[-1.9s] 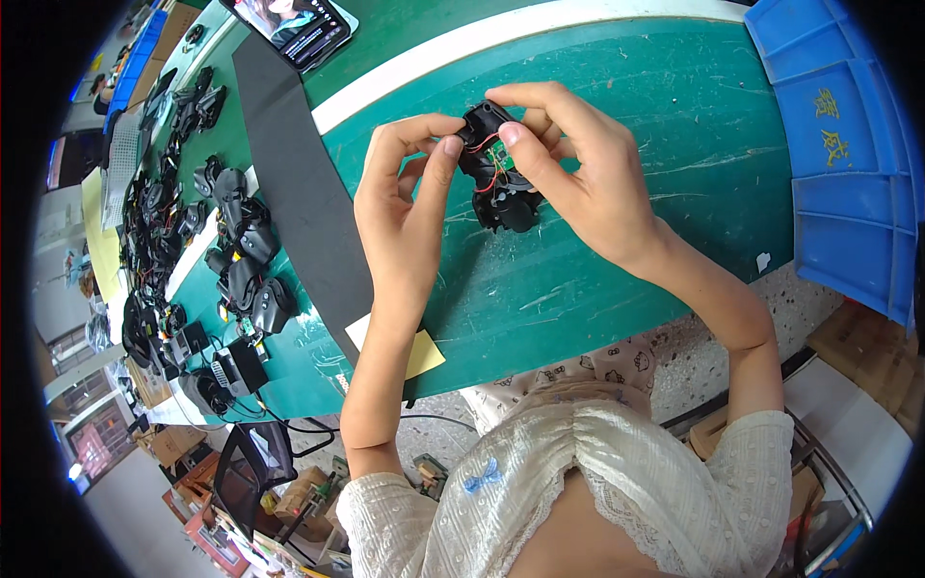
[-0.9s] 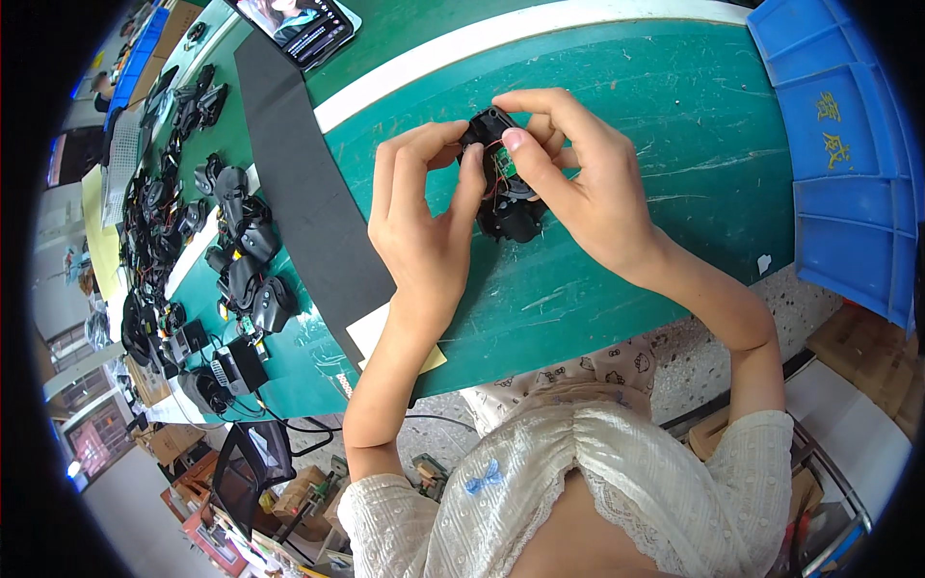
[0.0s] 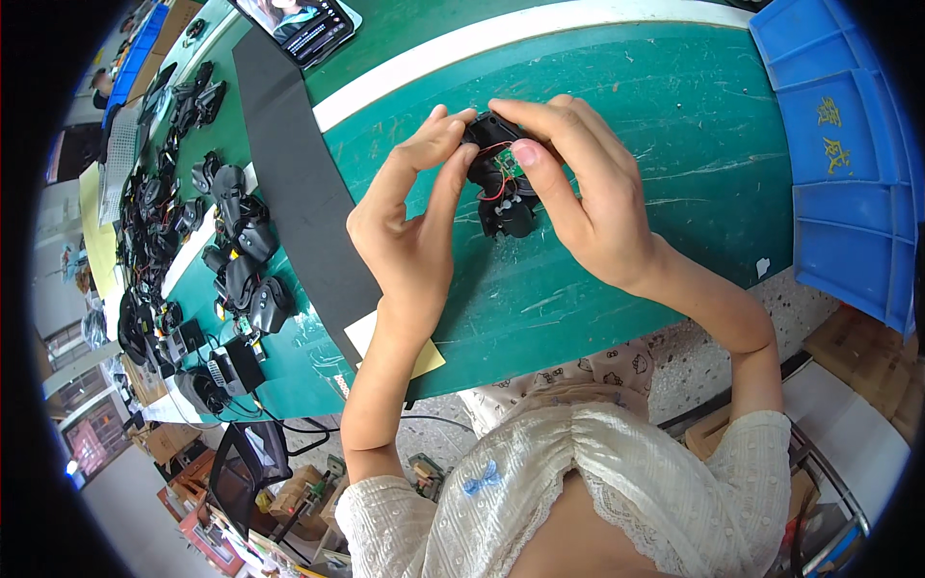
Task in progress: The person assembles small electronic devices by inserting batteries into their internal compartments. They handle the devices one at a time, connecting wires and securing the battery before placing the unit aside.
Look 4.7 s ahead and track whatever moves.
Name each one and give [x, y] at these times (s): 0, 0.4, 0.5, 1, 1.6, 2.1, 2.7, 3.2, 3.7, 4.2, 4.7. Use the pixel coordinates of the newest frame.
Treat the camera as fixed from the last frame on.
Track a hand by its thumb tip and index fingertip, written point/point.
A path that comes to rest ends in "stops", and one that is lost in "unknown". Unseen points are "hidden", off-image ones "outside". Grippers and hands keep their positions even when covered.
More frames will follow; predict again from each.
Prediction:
black plastic device with green circuit board and wired cover: [502, 168] [506, 169] [505, 169] [515, 182] [508, 168] [488, 152] [449, 120] [422, 122] [419, 120] [445, 125] [442, 120]
small silver battery with yellow tape: hidden hidden hidden hidden hidden [519, 220] [491, 157] [491, 152] [512, 112] [519, 112] [508, 129]
left hand: [464, 153]/[460, 131] [476, 170]/[462, 132] [481, 168]/[473, 123] [511, 200]/[516, 147] [497, 166]/[492, 114] [448, 137]/[459, 133] [429, 135]/[424, 88] [432, 133]/[415, 83] [386, 108]/[406, 81] [457, 139]/[420, 89] [455, 139]/[418, 86]
right hand: [523, 150]/[511, 117] [529, 149]/[510, 118] [529, 151]/[509, 121] [544, 179]/[530, 148] [534, 144]/[518, 99] [509, 110]/[521, 64] [526, 98]/[522, 69] [503, 144]/[480, 111] [522, 111]/[501, 102] [525, 126]/[504, 105] [518, 124]/[512, 140]

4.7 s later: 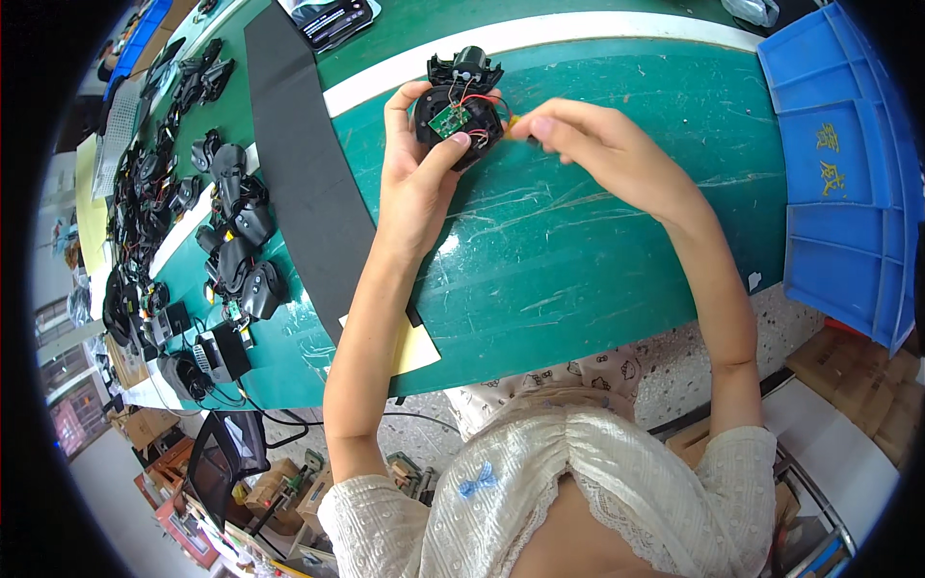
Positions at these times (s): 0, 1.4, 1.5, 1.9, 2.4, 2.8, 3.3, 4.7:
black plastic device with green circuit board and wired cover: [457, 116] [471, 147] [467, 152] [445, 152] [432, 147] [459, 146] [475, 148] [487, 155]
small silver battery with yellow tape: [522, 130] hidden hidden [509, 117] [521, 109] [517, 113] [505, 136] [500, 122]
left hand: [468, 135]/[436, 79] [434, 114]/[475, 91] [430, 118]/[467, 87] [411, 114]/[441, 78] [399, 116]/[424, 77] [410, 110]/[446, 81] [465, 124]/[466, 91] [469, 120]/[477, 94]
right hand: [533, 125]/[523, 141] [493, 210]/[481, 163] [482, 239]/[467, 199] [529, 136]/[533, 87] [523, 128]/[520, 90] [521, 136]/[521, 108] [512, 149]/[517, 131] [515, 140]/[531, 138]

